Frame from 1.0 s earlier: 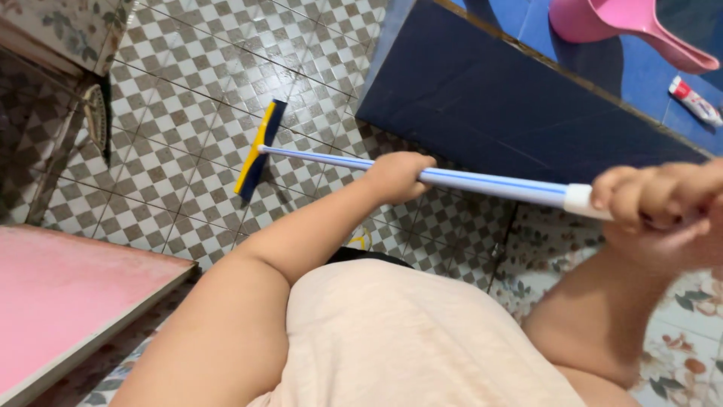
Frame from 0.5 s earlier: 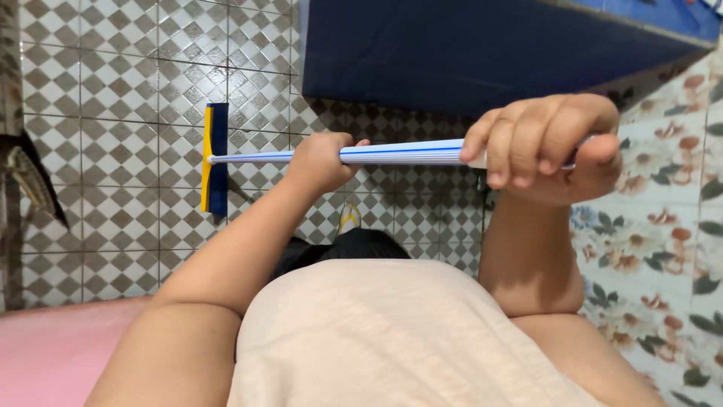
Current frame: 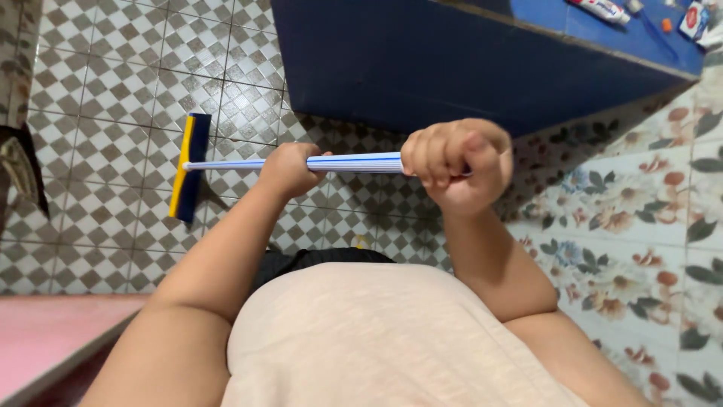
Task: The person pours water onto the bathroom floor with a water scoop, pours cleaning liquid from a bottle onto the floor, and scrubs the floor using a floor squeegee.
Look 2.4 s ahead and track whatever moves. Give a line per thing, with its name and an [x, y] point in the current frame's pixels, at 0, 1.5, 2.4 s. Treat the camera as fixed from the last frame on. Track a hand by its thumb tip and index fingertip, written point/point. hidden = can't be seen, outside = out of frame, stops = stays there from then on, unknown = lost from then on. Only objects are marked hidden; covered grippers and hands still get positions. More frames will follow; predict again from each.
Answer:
floor squeegee with yellow head and blue-white handle: [271, 164] [387, 201] [364, 185]
left hand: [332, 156]/[317, 165] [481, 223]/[463, 220] [422, 199]/[417, 195]
right hand: [475, 137]/[463, 176] outside [665, 229]/[628, 253]

